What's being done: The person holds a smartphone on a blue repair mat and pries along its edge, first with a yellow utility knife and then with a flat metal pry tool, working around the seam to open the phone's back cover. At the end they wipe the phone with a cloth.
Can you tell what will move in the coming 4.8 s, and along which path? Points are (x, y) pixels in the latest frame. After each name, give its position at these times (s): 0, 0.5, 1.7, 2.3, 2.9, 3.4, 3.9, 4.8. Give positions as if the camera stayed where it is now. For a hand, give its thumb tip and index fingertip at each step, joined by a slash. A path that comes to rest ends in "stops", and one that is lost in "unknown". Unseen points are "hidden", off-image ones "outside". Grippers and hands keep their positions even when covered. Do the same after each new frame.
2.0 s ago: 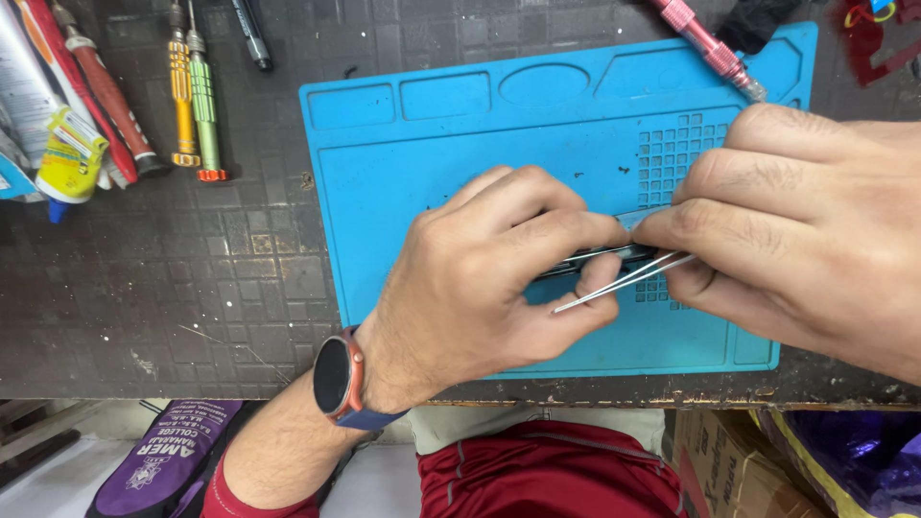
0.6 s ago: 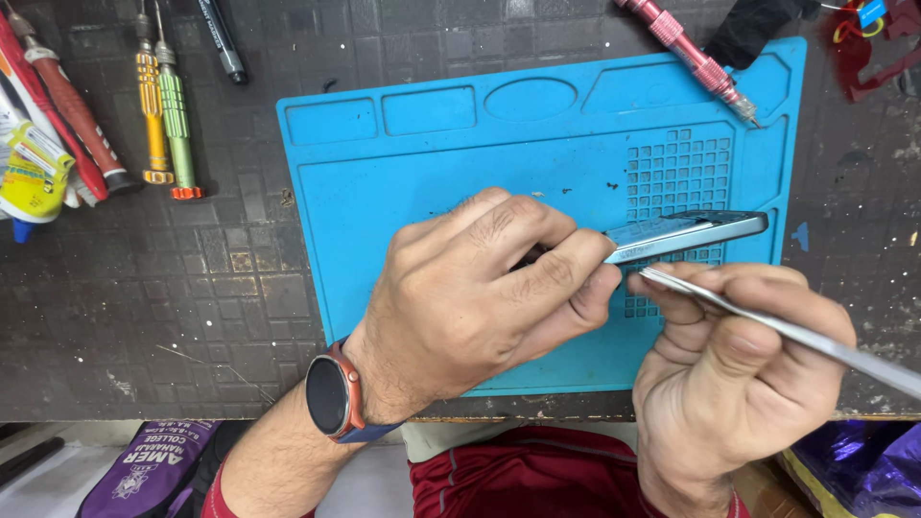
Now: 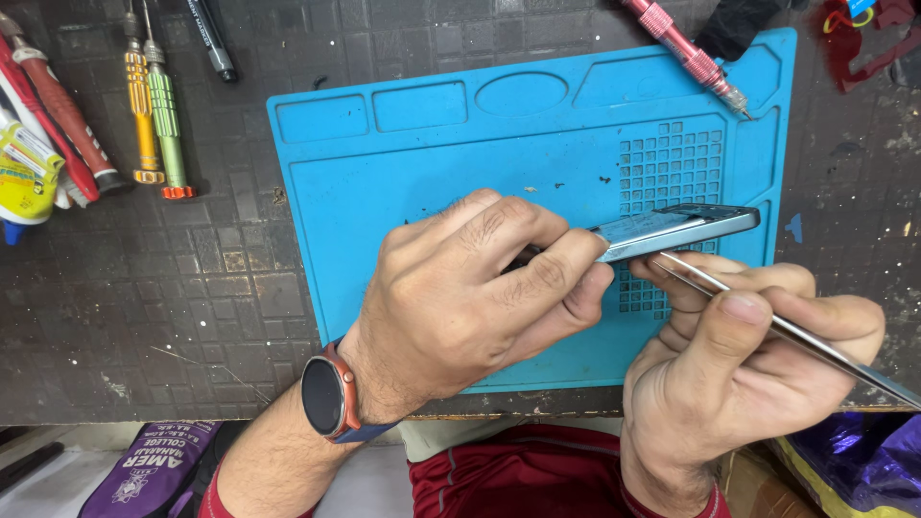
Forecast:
metal tweezers: (789, 329) (796, 332) (782, 353) (773, 358) (782, 347) (784, 373) (738, 388) (748, 387)
right hand: (738, 296)/(766, 309) (746, 293)/(766, 309) (745, 302)/(760, 327) (728, 301)/(751, 322) (738, 300)/(757, 316) (748, 314)/(751, 322) (695, 325)/(720, 337) (720, 322)/(748, 343)

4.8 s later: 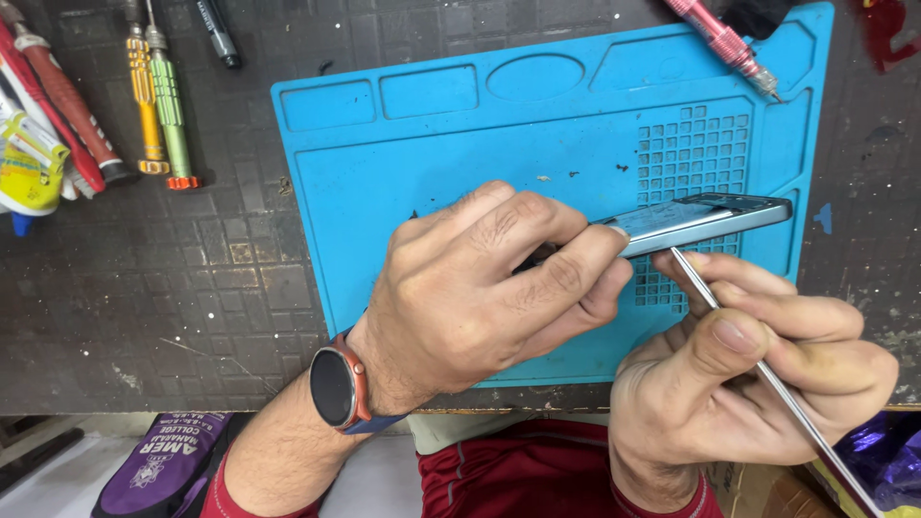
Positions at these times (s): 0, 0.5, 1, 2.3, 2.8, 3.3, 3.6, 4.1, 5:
metal tweezers: (774, 381) (771, 379) (791, 383) (720, 395) (785, 381) (802, 374) (774, 377) (773, 374) (758, 383)
right hand: (747, 315)/(774, 337) (747, 313)/(768, 336) (758, 320)/(781, 340) (697, 328)/(742, 341) (738, 318)/(769, 339) (766, 309)/(814, 320) (748, 312)/(776, 326) (738, 318)/(764, 329) (727, 325)/(767, 337)

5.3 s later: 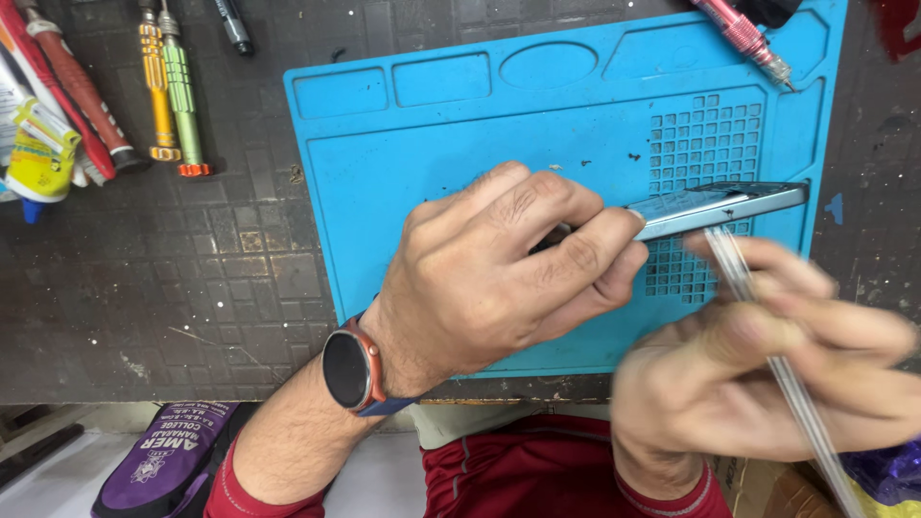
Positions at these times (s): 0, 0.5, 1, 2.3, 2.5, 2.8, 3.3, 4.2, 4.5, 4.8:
light blue smartphone: (661, 217) (650, 221) (644, 216) (642, 215) (642, 215) (644, 219) (644, 218) (644, 224) stops
metal tweezers: (783, 370) (794, 362) (779, 355) (772, 365) (781, 336) (779, 356) (790, 366) (743, 343) (739, 359) (753, 352)
left hand: (621, 244)/(629, 218) (623, 244)/(617, 223) (616, 245)/(609, 220) (602, 244)/(605, 224) (612, 238)/(606, 222) (616, 243)/(615, 218) (621, 241)/(615, 220) (621, 248)/(619, 227) stops
right hand: (739, 321)/(799, 329) (735, 302)/(781, 311) (723, 304)/(763, 303) (709, 278)/(778, 324) (716, 284)/(783, 327) (732, 307)/(791, 348) (751, 325)/(798, 357) (770, 384)/(752, 347) (739, 360)/(741, 323) (734, 356)/(755, 341)

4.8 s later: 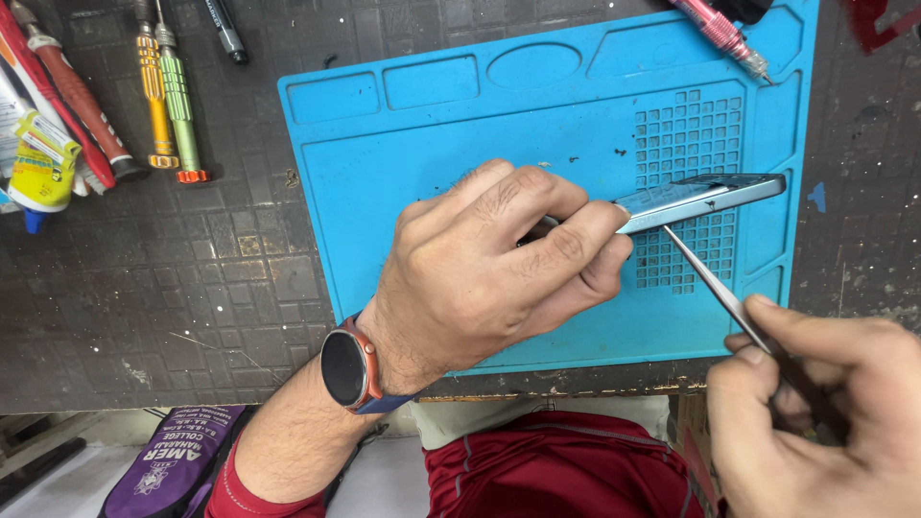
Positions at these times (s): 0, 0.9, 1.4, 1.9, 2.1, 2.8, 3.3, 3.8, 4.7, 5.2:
metal tweezers: (763, 340) (744, 334) (766, 324) (903, 280) (881, 277) (793, 269) hidden hidden (762, 243) (760, 244)
left hand: (621, 236)/(618, 209) (618, 232)/(616, 209) (621, 233)/(619, 211) (625, 234)/(623, 211) (627, 233)/(624, 210) (628, 235)/(633, 208) (630, 231)/(629, 208) (626, 231)/(632, 208) (610, 221)/(624, 184) (613, 225)/(627, 193)
right hand: (743, 344)/(764, 328) (722, 318)/(737, 290) (731, 332)/(786, 325) (865, 321)/(868, 309) (833, 312)/(848, 305) (753, 210)/(784, 181) (890, 190)/(910, 178) (883, 155)/(897, 130) (662, 237)/(684, 174) (666, 225)/(692, 175)

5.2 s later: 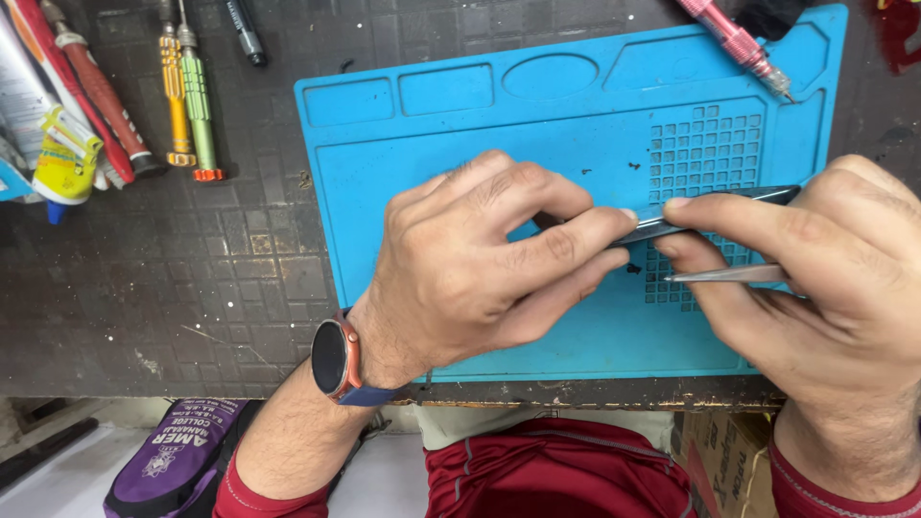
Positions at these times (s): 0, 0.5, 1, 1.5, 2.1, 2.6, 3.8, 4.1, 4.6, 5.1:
light blue smartphone: (648, 224) (631, 228) (618, 229) (631, 241) (617, 224) (614, 222) (597, 221) (599, 227) (602, 244) (603, 244)
metal tweezers: (763, 273) (780, 267) (811, 260) hidden hidden hidden hidden hidden hidden hidden
left hand: (613, 248)/(627, 220) (559, 275)/(555, 226) (550, 271)/(546, 236) (550, 281)/(546, 252) (546, 255)/(541, 225) (544, 247)/(538, 213) (543, 239)/(536, 196) (548, 244)/(536, 214) (551, 269)/(549, 233) (567, 268)/(568, 242)
right hand: (669, 248)/(696, 201) (672, 252)/(705, 192) (730, 262)/(747, 197) (857, 211)/(855, 187) (873, 144)/(819, 157) (865, 154)/(829, 174) (658, 204)/(667, 195) (641, 211)/(641, 210) (657, 244)/(633, 262) (639, 228)/(645, 241)

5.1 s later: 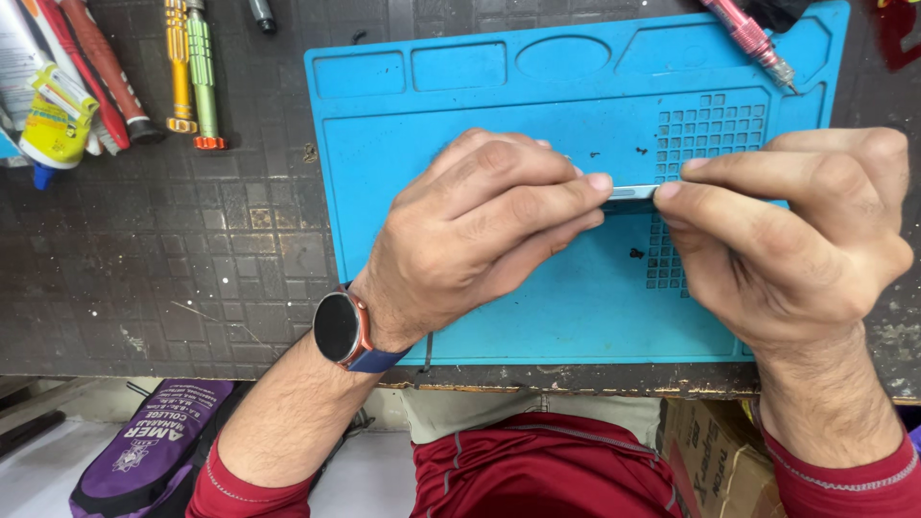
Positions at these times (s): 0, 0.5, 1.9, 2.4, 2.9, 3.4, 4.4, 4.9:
light blue smartphone: (633, 197) (624, 218) (605, 177) (583, 198) (575, 195) (574, 200) (555, 200) (554, 201)
left hand: (594, 222)/(603, 186) (590, 241)/(591, 223) (554, 182)/(550, 135) (559, 250)/(541, 142) (532, 253)/(534, 138) (533, 260)/(537, 143) (501, 256)/(480, 151) (498, 253)/(484, 150)
right hand: (665, 187)/(676, 196) (666, 201)/(667, 218) (619, 228)/(693, 125) (600, 249)/(640, 133) (591, 255)/(596, 137) (583, 248)/(587, 136) (544, 252)/(543, 142) (531, 252)/(518, 146)

